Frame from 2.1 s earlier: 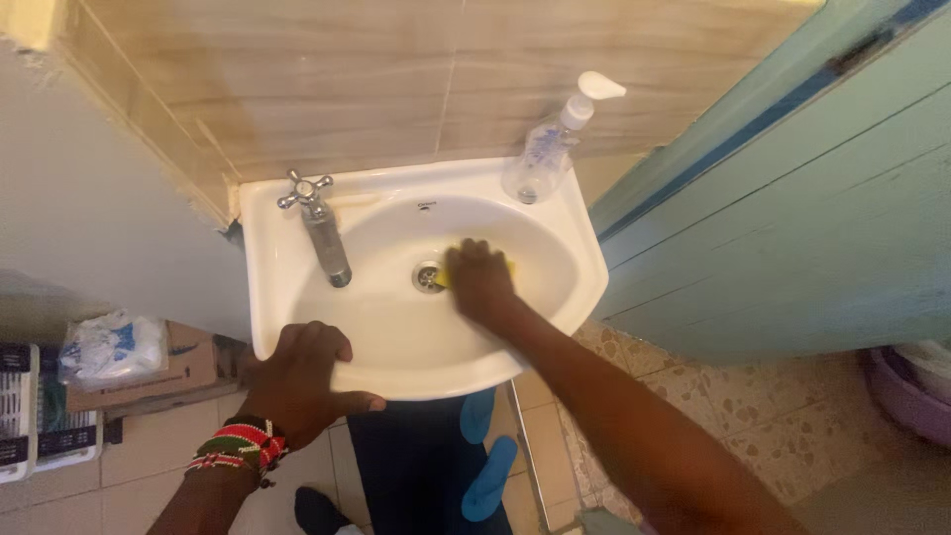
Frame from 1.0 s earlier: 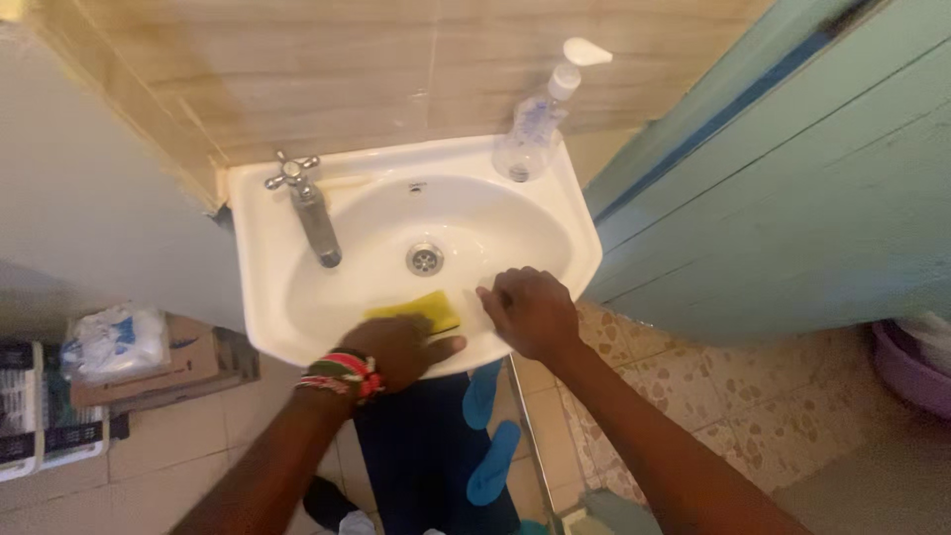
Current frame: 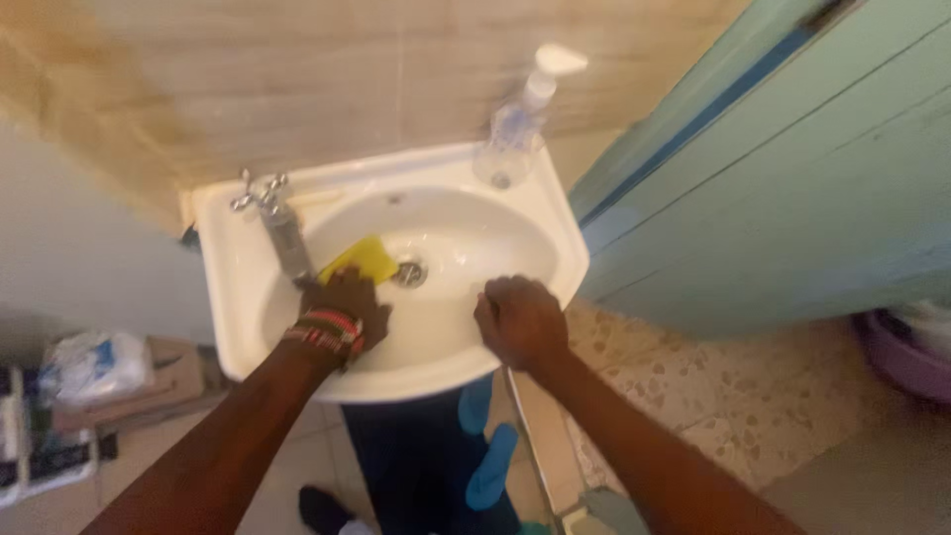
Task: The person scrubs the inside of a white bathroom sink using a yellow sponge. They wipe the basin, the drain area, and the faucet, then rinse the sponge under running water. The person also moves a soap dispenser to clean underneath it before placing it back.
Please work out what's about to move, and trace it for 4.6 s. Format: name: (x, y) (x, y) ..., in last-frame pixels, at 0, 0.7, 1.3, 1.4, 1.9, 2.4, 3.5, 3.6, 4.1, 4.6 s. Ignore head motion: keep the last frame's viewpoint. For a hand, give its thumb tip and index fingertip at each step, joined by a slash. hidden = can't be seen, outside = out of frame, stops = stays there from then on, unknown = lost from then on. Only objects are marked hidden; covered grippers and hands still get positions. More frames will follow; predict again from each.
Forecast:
yellow and green sponge: (360, 265) (350, 318) hidden hidden hidden (324, 372) (370, 355) (354, 353) (352, 344) (306, 336)
left hand: (390, 304)/(362, 287) (372, 347)/(350, 366) (351, 312)/(350, 299) (350, 302)/(349, 292) (360, 287)/(361, 280) (321, 331)/(315, 323) (373, 383)/(354, 386) (367, 382)/(349, 392) (350, 361)/(336, 372) (360, 372)/(347, 365)
right hand: (483, 295)/(496, 306) (483, 306)/(494, 311) (487, 310)/(499, 323) (487, 312)/(500, 328) (492, 309)/(505, 323) (489, 308)/(503, 325) (488, 319)/(503, 329) (487, 322)/(498, 329) (367, 313)/(355, 311) (337, 334)/(320, 335)

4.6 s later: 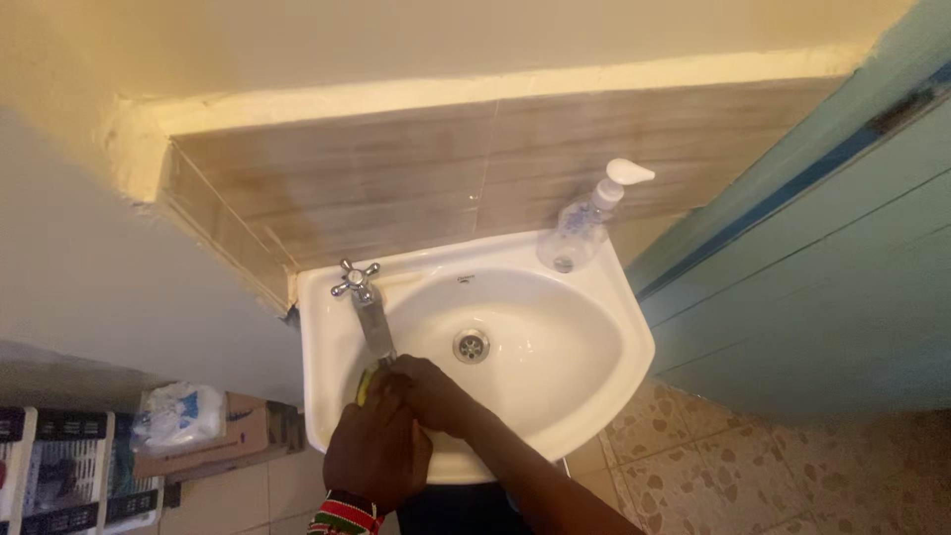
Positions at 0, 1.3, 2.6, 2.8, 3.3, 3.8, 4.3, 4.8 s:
yellow and green sponge: (369, 383) (408, 364) (450, 395) (379, 357) (421, 335) (395, 326) (370, 358) (378, 353)
left hand: (422, 422)/(411, 415) (410, 423)/(398, 422) (404, 418)/(393, 427) (415, 405)/(404, 395) (403, 419)/(393, 425) (402, 419)/(394, 420) (408, 421)/(398, 416) (411, 407)/(397, 405)
right hand: (396, 383)/(381, 383) (384, 377)/(388, 363) (455, 418)/(470, 412) (385, 359)/(376, 347) (407, 349)/(401, 339) (397, 330)/(400, 329) (369, 365)/(380, 355) (380, 360)/(389, 353)

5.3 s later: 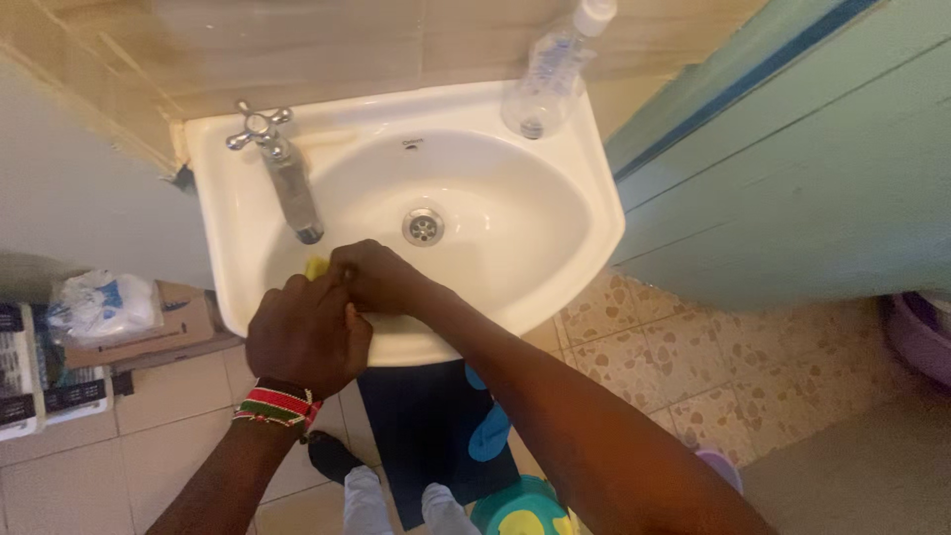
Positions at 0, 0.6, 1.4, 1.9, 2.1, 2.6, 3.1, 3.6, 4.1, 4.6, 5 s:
yellow and green sponge: (318, 269) (303, 266) (318, 246) (295, 248) (317, 228) (504, 205) (338, 215) (376, 164) (382, 243) (378, 280) (352, 266)
left hand: (355, 311)/(346, 286) (358, 317)/(348, 307) (358, 303)/(348, 300) (360, 293)/(350, 287) (365, 292)/(354, 291) (348, 212)/(354, 210) (307, 243)/(313, 227) (308, 252)/(314, 244) (301, 241)/(302, 223) (371, 286)/(358, 274) (357, 238)/(352, 232)
right hand: (335, 296)/(340, 282) (324, 292)/(316, 281) (331, 263)/(338, 251) (323, 277)/(313, 257) (321, 237)/(331, 228) (481, 232)/(488, 208) (319, 251)/(334, 228) (368, 168)/(379, 161) (318, 265)/(329, 229) (388, 252)/(381, 256) (352, 211)/(332, 219)

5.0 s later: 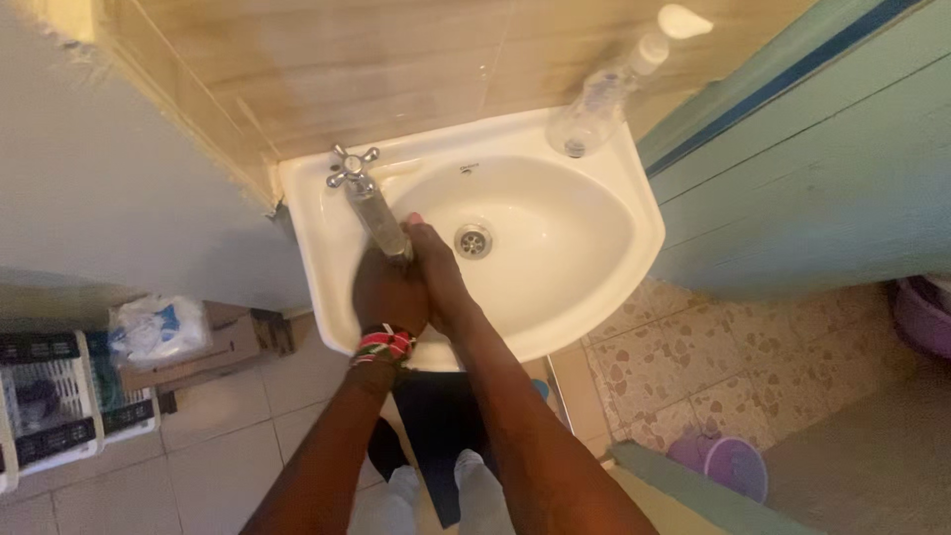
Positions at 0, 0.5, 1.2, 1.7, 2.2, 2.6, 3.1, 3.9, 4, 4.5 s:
yellow and green sponge: (411, 275) (382, 260) (429, 247) (463, 237) (459, 151) (444, 163) (426, 143) (363, 159) (385, 177) (406, 167)
left hand: (418, 249)/(409, 244) (387, 267)/(392, 269) (425, 281)/(419, 285) stops
right hand: (413, 225)/(391, 233) (389, 232)/(375, 238) (463, 211)/(472, 239) (466, 244)/(466, 222) (474, 163)/(468, 142) (468, 173)/(451, 157) (446, 159)/(425, 137) (383, 186)/(366, 173) (411, 186)/(389, 175) (420, 201)/(387, 172)

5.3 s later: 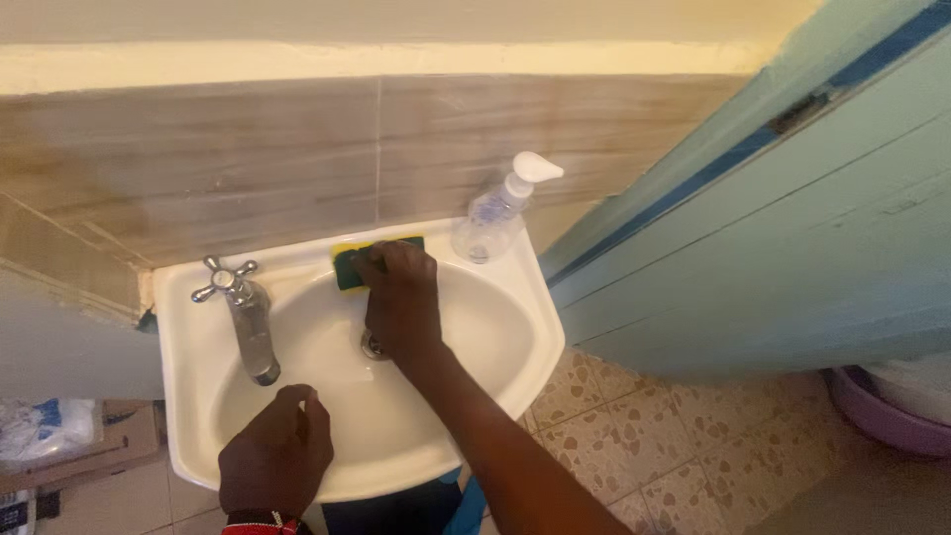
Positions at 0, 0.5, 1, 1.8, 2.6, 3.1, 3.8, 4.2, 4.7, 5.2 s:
yellow and green sponge: (371, 262) (377, 260) (335, 262) (347, 260) (339, 226) (483, 231) (487, 238) (506, 266) (477, 246) (468, 242)
clear pump soap dispenser: (492, 218) (492, 218) (492, 218) (492, 218) (491, 165) (268, 378) (295, 426) (292, 430) (239, 397) (262, 340)
left hand: (316, 399)/(310, 394) (311, 398)/(306, 394) (318, 393)/(309, 386) (316, 391)/(310, 389) (513, 173)/(490, 116) (326, 402)/(283, 385) (340, 423)/(305, 387) (335, 433)/(302, 395) (302, 407)/(238, 374) (315, 357)/(262, 302)
right hand: (373, 284)/(354, 263) (366, 269)/(362, 265) (343, 284)/(326, 266) (354, 285)/(333, 264) (340, 222)/(350, 226) (492, 269)/(492, 233) (474, 279)/(480, 257) (496, 306)/(499, 282) (487, 284)/(484, 248) (489, 274)/(483, 237)

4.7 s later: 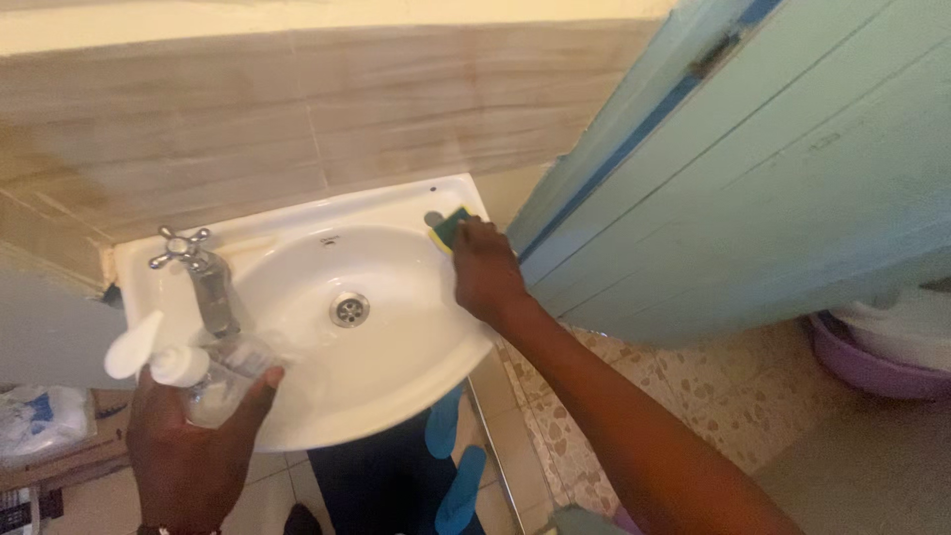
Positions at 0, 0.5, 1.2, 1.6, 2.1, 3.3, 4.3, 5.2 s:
yellow and green sponge: (456, 230) (448, 227) (453, 221) (482, 261) (461, 255) (442, 265) (311, 261) (239, 389)
clear pump soap dispenser: (220, 374) (243, 320) (248, 351) (250, 382) (255, 385) (256, 372) (262, 459) (473, 199)
left hand: (277, 380)/(215, 349) (290, 333)/(239, 283) (291, 355)/(233, 297) (289, 379)/(234, 350) (292, 380)/(259, 382) (289, 363)/(253, 357) (245, 453)/(223, 446) (478, 210)/(461, 172)
right hand: (467, 267)/(463, 232) (469, 257)/(462, 221) (461, 248)/(455, 213) (470, 307)/(487, 254) (470, 289)/(458, 246) (452, 279)/(435, 263) (338, 292)/(304, 250) (233, 420)/(204, 376)

